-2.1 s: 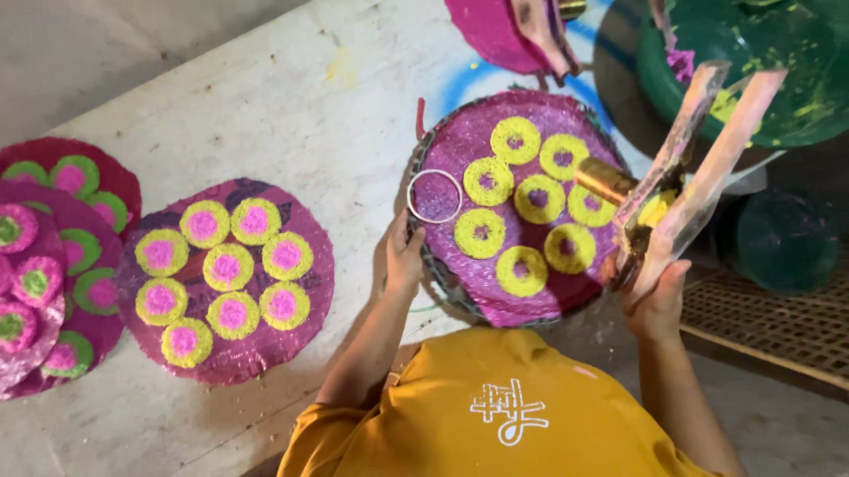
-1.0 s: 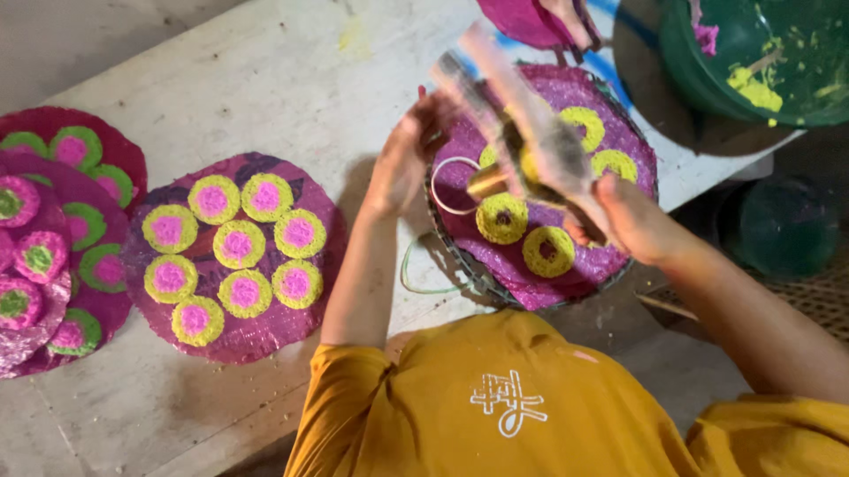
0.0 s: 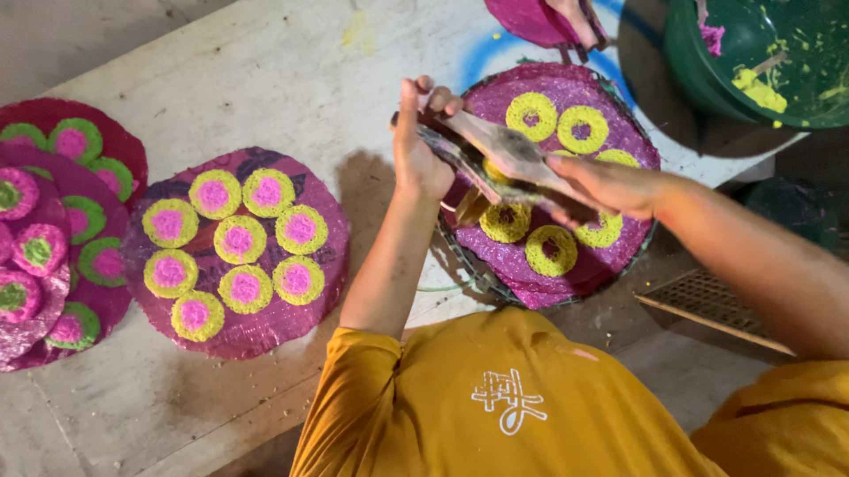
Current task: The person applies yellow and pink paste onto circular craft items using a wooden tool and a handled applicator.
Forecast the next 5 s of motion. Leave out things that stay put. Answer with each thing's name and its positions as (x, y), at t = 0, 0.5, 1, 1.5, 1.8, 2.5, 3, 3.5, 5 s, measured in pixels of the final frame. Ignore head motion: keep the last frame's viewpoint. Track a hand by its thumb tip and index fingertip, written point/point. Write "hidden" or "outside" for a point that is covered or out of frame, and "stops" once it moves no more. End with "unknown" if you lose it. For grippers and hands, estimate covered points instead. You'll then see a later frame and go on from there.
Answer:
wooden press with brass nozzle and yellow paste: (501, 162) (462, 157) (467, 139) (523, 138) (602, 142) (683, 190) (612, 125) (300, 77) (338, 94)
wooden press with brass nozzle and pink paste: (574, 19) (574, 19) (574, 19) (574, 19) (574, 19) (574, 19) (574, 19) outside (464, 137)
thin white ring: (460, 188) (458, 186) (458, 186) (458, 186) (453, 195) (489, 132) (484, 121) (459, 115) (459, 115)
left hand: (397, 83)/(426, 93) (366, 99)/(381, 117) (374, 73)/(385, 101) (438, 120)/(443, 103) (457, 228)/(435, 152) (512, 173)/(516, 63) (525, 176)/(534, 106) (328, 96)/(317, 95) (363, 73)/(374, 97)
right hand: (553, 158)/(549, 204) (503, 155)/(522, 201) (506, 144)/(512, 169) (576, 150)/(574, 183) (657, 178)/(599, 200) (691, 243)/(653, 247) (627, 187)/(621, 163) (547, 14)/outside (493, 146)/(494, 174)

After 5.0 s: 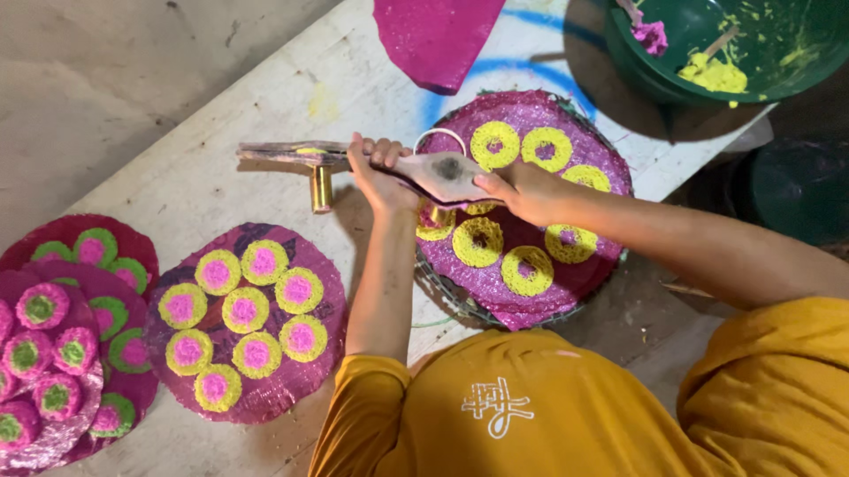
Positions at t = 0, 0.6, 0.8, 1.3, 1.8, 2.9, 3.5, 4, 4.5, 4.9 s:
wooden press with brass nozzle and pink paste: (444, 176) (497, 153) (492, 157) (513, 144) (546, 165) (582, 163) (585, 247) (699, 352) (716, 186) (649, 172)
left hand: (351, 136)/(364, 154) (410, 101)/(423, 119) (413, 106)/(422, 125) (430, 136)/(462, 145) (485, 103)/(495, 101) (502, 142)/(520, 157) (579, 268)/(594, 263) (605, 316)/(630, 312) (592, 212)/(637, 208) (607, 216)/(610, 214)
right hand: (476, 178)/(487, 203) (533, 163)/(538, 178) (526, 168)/(533, 182) (549, 157)/(557, 188) (599, 167)/(596, 215) (619, 183)/(619, 211) (598, 294)/(621, 265) (737, 376)/(707, 354) outside outside

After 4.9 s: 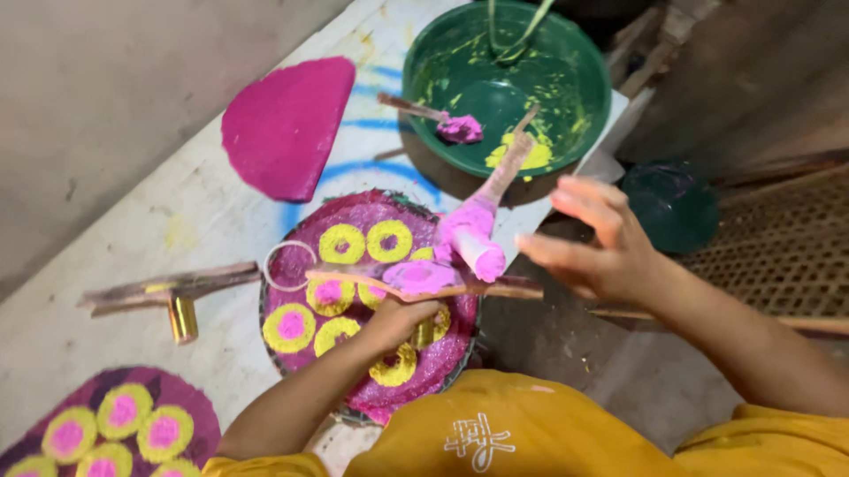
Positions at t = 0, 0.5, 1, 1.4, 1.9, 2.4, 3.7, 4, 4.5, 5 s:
wooden press with brass nozzle and pink paste: (435, 272) (364, 239) (376, 156) (428, 121) (425, 124) (422, 124) (394, 131) (393, 130) (436, 118) (407, 116)
wooden spatula with pink paste: (421, 111) (421, 111) (504, 113) (515, 118) (503, 116) (503, 101) (509, 127) (526, 108) (494, 136) (509, 130)
left hand: (437, 306)/(443, 301) (386, 259)/(391, 257) (399, 171)/(401, 167) (445, 138)/(446, 130) (441, 136)/(441, 131) (437, 138)/(436, 135) (412, 144)/(403, 142) (413, 143)/(408, 144) (454, 132)/(449, 136) (429, 130)/(426, 134)
right hand: (538, 244)/(518, 240) (438, 95)/(431, 77) (529, 121)/(518, 90) (535, 126)/(531, 126) (515, 121)/(518, 123) (520, 111)/(513, 105) (523, 131)/(515, 124) (537, 108)/(537, 105) (500, 151)/(500, 142) (523, 144)/(513, 126)

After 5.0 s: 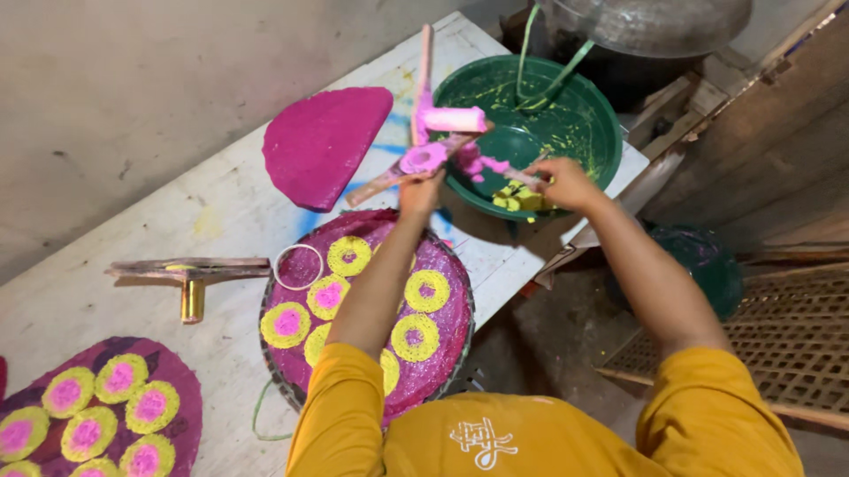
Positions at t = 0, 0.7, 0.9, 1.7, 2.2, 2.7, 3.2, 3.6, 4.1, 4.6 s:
wooden press with brass nozzle and pink paste: (424, 154) (396, 169) (408, 169) (409, 197) (385, 185) (395, 180) (385, 216) (393, 229) (375, 250) (347, 265)
wooden spatula with pink paste: (519, 175) (530, 153) (532, 147) (470, 212) (441, 230) (458, 221) (475, 193) (433, 221) (447, 244) (431, 265)
left hand: (444, 168)/(440, 171) (409, 181)/(395, 177) (421, 172)/(399, 154) (416, 203)/(414, 192) (389, 183)/(366, 162) (418, 175)/(385, 137) (419, 212)/(386, 164) (424, 245)/(412, 223) (367, 249)/(383, 239) (356, 260)/(354, 259)
right hand: (530, 189)/(522, 172) (549, 176)/(548, 156) (553, 179)/(553, 157) (508, 227)/(495, 215) (459, 260)/(447, 232) (479, 245)/(466, 221) (483, 201)/(484, 191) (439, 245)/(438, 233) (481, 247)/(473, 241) (466, 276)/(459, 260)

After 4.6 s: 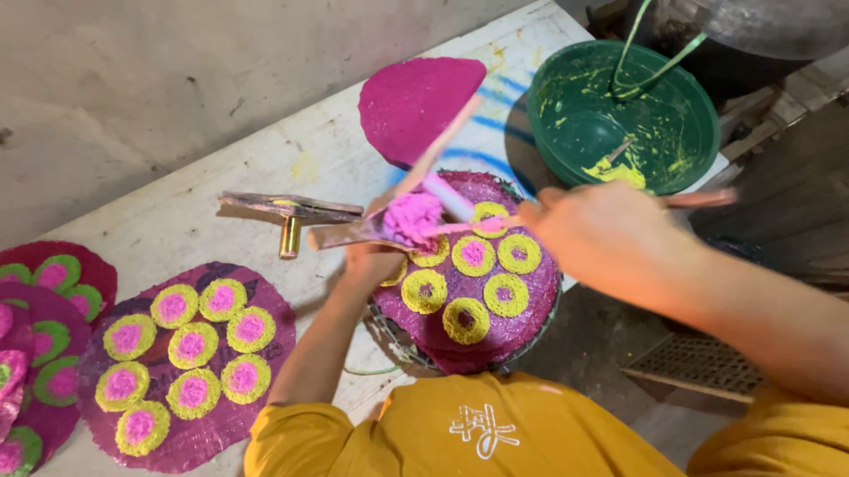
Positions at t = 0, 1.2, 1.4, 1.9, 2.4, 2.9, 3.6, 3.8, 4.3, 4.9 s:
wooden press with brass nozzle and pink paste: (406, 219) (416, 187) (420, 170) (454, 144) (412, 145) (512, 243) (422, 338) (426, 332) (421, 299) (410, 279)
wooden spatula with pink paste: (504, 223) (485, 160) (470, 208) (514, 177) (594, 141) (529, 134) stops
left hand: (416, 215)/(413, 214) (437, 192)/(408, 156) (442, 184)/(419, 139) (472, 151)/(462, 113) (432, 170)/(428, 164) (495, 277)/(514, 268) (445, 354)/(453, 328) (448, 357)/(464, 328) (287, 251)/(353, 197) (315, 225)/(332, 221)
right hand: (545, 233)/(537, 218) (521, 194)/(508, 160) (482, 225)/(474, 197) (527, 194)/(524, 171) (597, 144)/(590, 142) (603, 177)/(597, 112) (451, 356)/(424, 291) (433, 359)/(431, 286) (490, 288)/(459, 333) (437, 283)/(446, 303)

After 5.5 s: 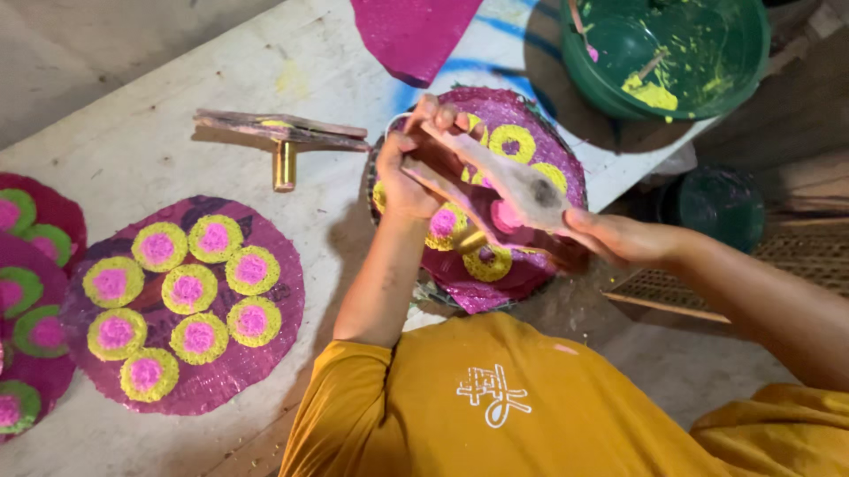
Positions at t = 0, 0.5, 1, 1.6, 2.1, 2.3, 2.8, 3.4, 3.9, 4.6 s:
wooden press with brass nozzle and pink paste: (515, 201) (523, 221) (563, 203) (567, 183) (580, 144) (561, 146) (569, 143) (549, 128) (536, 110) (559, 90)
left hand: (409, 139)/(424, 122) (426, 141)/(448, 150) (476, 115)/(490, 118) (468, 104)/(487, 113) (482, 52)/(504, 69) (461, 61)/(488, 75) (493, 78)/(521, 84) (445, 39)/(488, 44) (435, 34)/(459, 57) (487, 120)/(482, 115)
right hand: (571, 212)/(542, 237) (565, 238)/(572, 280) (611, 223)/(579, 254) (602, 199)/(606, 241) (624, 160)/(613, 205) (599, 159)/(592, 198) (614, 155)/(602, 193) (593, 133)/(579, 182) (571, 117)/(567, 156) (599, 104)/(591, 148)

